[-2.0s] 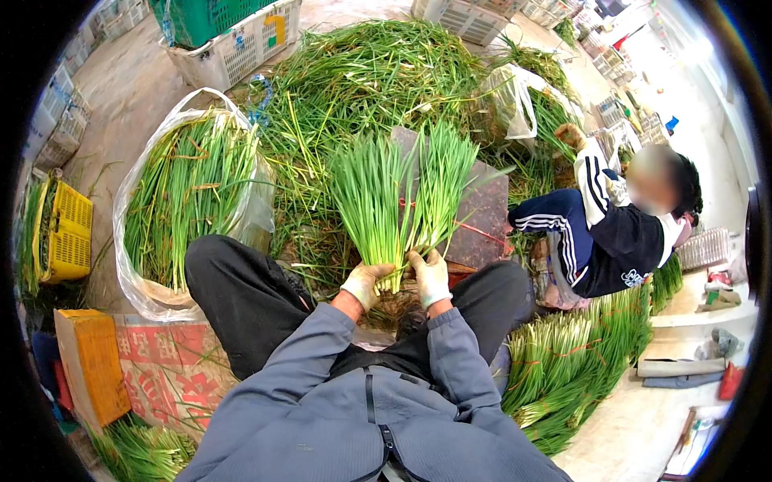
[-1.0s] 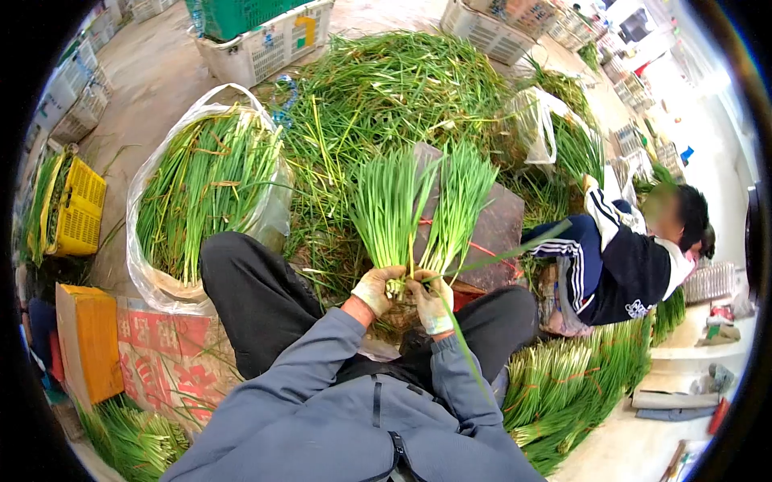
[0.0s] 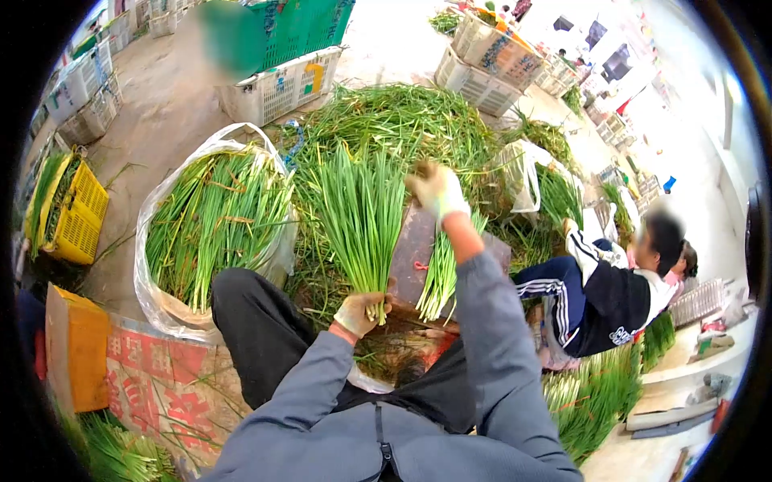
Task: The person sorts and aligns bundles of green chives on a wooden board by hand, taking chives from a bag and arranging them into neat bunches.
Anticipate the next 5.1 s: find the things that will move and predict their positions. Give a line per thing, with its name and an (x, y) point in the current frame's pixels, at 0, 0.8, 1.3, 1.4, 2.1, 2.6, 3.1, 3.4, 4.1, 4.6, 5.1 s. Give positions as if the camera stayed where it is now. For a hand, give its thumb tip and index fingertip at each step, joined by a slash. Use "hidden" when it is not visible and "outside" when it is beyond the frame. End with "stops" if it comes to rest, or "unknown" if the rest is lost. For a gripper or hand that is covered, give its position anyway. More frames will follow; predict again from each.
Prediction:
large bunch of green chives: (363, 227) (379, 230) (361, 231) (359, 238) (396, 225) (437, 242) (463, 247) (496, 248) (479, 262) stops
small bunch of green chives: (442, 271) (442, 271) (442, 271) (442, 271) (442, 271) (442, 271) (494, 259) hidden hidden hidden hidden
left hand: (380, 293)/(386, 277) (391, 307)/(395, 292) (380, 288)/(387, 281) (383, 290)/(388, 282) (397, 302)/(393, 288) (402, 294)/(380, 268) (449, 320)/(444, 288) (481, 306)/(472, 282) (457, 310)/(447, 292) (461, 310)/(450, 292) (480, 316)/(469, 296)
right hand: (409, 177)/(421, 166) (394, 265)/(400, 263) (409, 307)/(404, 304) (386, 340)/(381, 335) (375, 290)/(404, 271) (416, 286)/(417, 275) (439, 302)/(441, 284) (480, 290)/(475, 284) (475, 294)/(476, 289) (502, 281)/(502, 278) (482, 304)/(482, 300)

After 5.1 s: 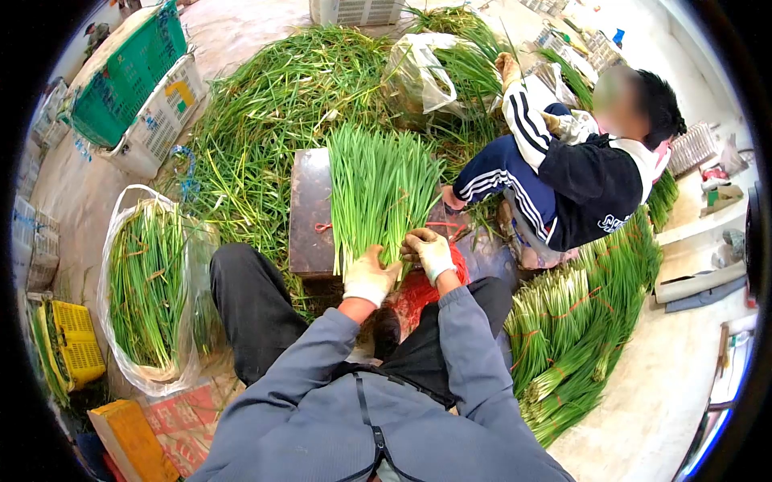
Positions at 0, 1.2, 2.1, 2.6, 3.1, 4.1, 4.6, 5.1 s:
large bunch of green chives: (379, 199) (375, 197) (366, 192) (364, 190) (364, 196) (356, 213) (352, 196) (363, 192)
left hand: (395, 265)/(375, 246) (395, 273)/(380, 265) (395, 274)/(378, 265) (394, 268)/(380, 260) (374, 263)/(364, 259) (365, 263)/(361, 253) (359, 258)/(356, 250) (354, 281)/(349, 264)
right hand: (407, 242)/(406, 237) (401, 212)/(403, 203) (379, 204)/(378, 198) (386, 194)/(384, 187) (394, 190)/(392, 186) (184, 180)/(184, 162) (115, 223)/(123, 203) (211, 202)/(215, 175)

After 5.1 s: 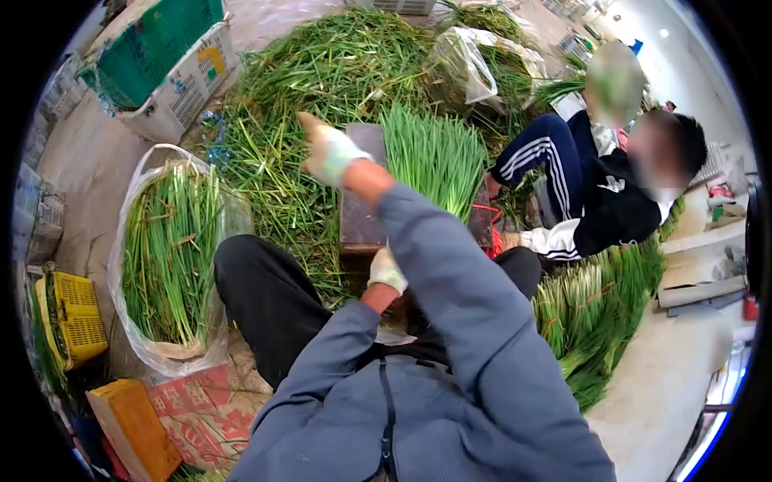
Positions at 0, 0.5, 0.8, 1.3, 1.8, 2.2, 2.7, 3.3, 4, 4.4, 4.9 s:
large bunch of green chives: (432, 163) (437, 181) (443, 177) (443, 177) (436, 174) (432, 177) (437, 183) stops
left hand: (418, 247)/(411, 232) (431, 237)/(423, 232) (434, 235)/(420, 230) (424, 227)/(417, 226) (435, 244)/(420, 239) (430, 243)/(421, 242) (411, 222)/(408, 227) (423, 225)/(422, 231) (408, 212)/(407, 217) (425, 224)/(417, 224) (427, 225)/(418, 226)
right hand: (294, 148)/(296, 123) (464, 233)/(466, 232) (456, 230)/(457, 226) (434, 220)/(434, 217) (444, 211)/(443, 212) (463, 179)/(462, 179) (432, 313)/(424, 301) (424, 238)/(422, 238) (469, 229)/(467, 229) (437, 237)/(436, 235) (419, 252)/(429, 256)

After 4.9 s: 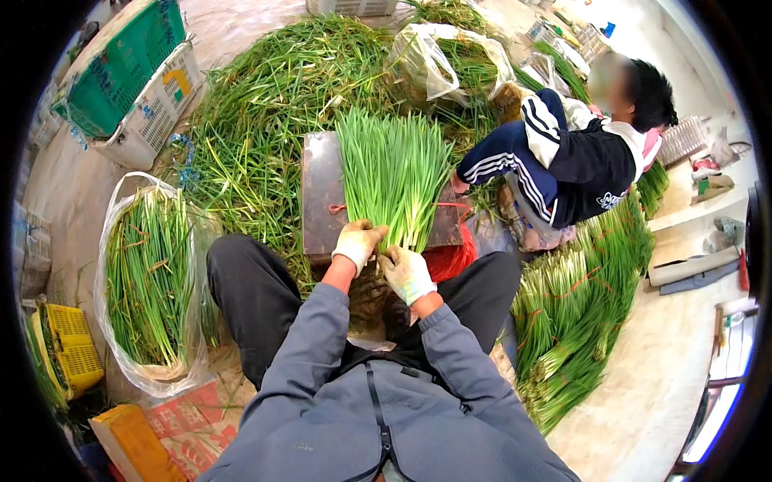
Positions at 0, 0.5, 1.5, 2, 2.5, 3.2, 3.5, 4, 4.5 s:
large bunch of green chives: (392, 181) (393, 186) (400, 180) (405, 180) (399, 178) (405, 174) stops
left hand: (385, 230)/(378, 231) (337, 199)/(334, 198) (368, 216)/(362, 214) (384, 232)/(366, 220) (383, 229)/(359, 220) (402, 230)/(395, 229) (391, 231)/(389, 225) (421, 222)/(398, 221) (379, 212)/(386, 217)
right hand: (379, 258)/(390, 260) (373, 334)/(371, 328) (380, 233)/(386, 229) (401, 254)/(400, 247) (444, 195)/(443, 196) (416, 228)/(417, 221) (402, 236)/(400, 233) (394, 330)/(391, 327) (423, 247)/(424, 244)

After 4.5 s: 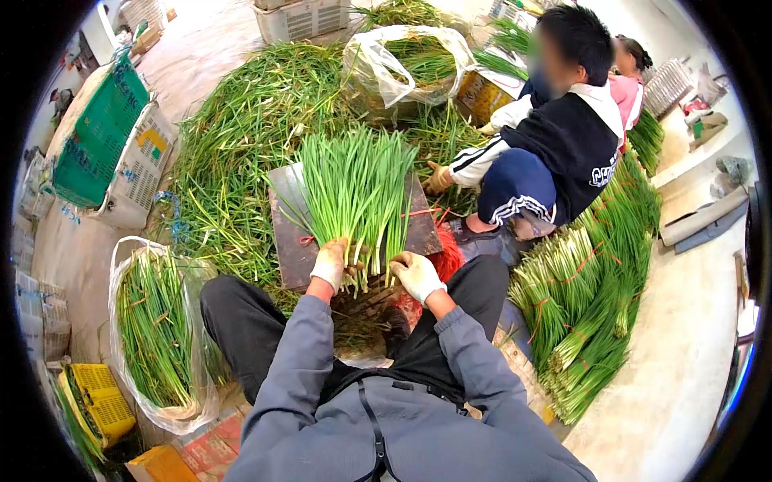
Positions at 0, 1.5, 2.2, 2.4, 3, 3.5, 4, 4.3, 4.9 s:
large bunch of green chives: (358, 202) (352, 199) (341, 204) (342, 220) (347, 199) (350, 209) stops
left hand: (343, 238)/(353, 242) (357, 243)/(361, 243) (327, 243)/(340, 242) (320, 243)/(338, 241) (350, 252)/(352, 252) (317, 249)/(308, 254) (337, 254)/(320, 255) (321, 251)/(306, 255) (321, 254)/(311, 264)
right hand: (393, 266)/(395, 261) (358, 296)/(360, 288) (367, 327)/(364, 319) (314, 148)/(312, 140) (351, 242)/(366, 241) (378, 234)/(387, 225) (378, 289)/(376, 298) (378, 386)/(378, 383) (351, 236)/(351, 231)

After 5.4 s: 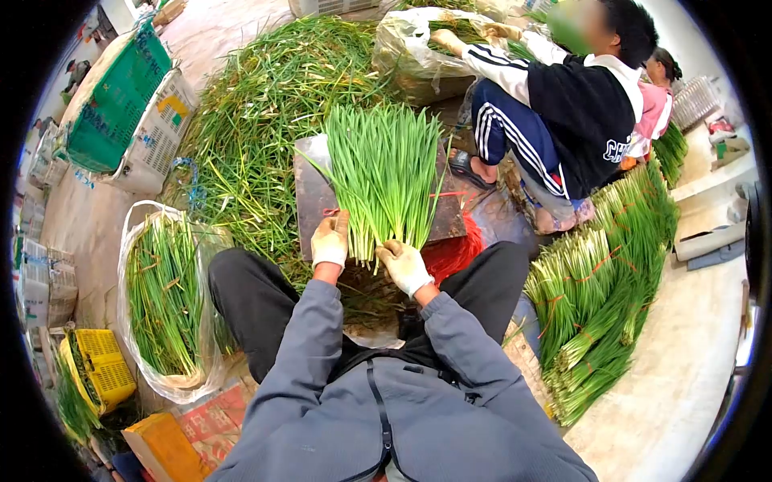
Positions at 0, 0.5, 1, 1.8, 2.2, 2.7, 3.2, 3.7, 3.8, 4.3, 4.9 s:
left hand: (350, 215)/(345, 224) (362, 227)/(356, 223) (363, 233)/(340, 221) (356, 232)/(339, 222) (363, 234)/(339, 219) (343, 223)/(333, 214) (361, 212)/(347, 203) (360, 222)/(342, 215) (359, 224)/(341, 219) (369, 221)/(354, 212) (362, 215)/(343, 204)
right hand: (378, 249)/(381, 250) (363, 267)/(374, 271) (372, 241)/(374, 237) (372, 229)/(380, 229) (382, 233)/(380, 236) (395, 270)/(399, 263) (413, 225)/(428, 217) (427, 219)/(445, 222) (418, 217)/(436, 221) (405, 215)/(416, 207) (394, 229)/(394, 225)

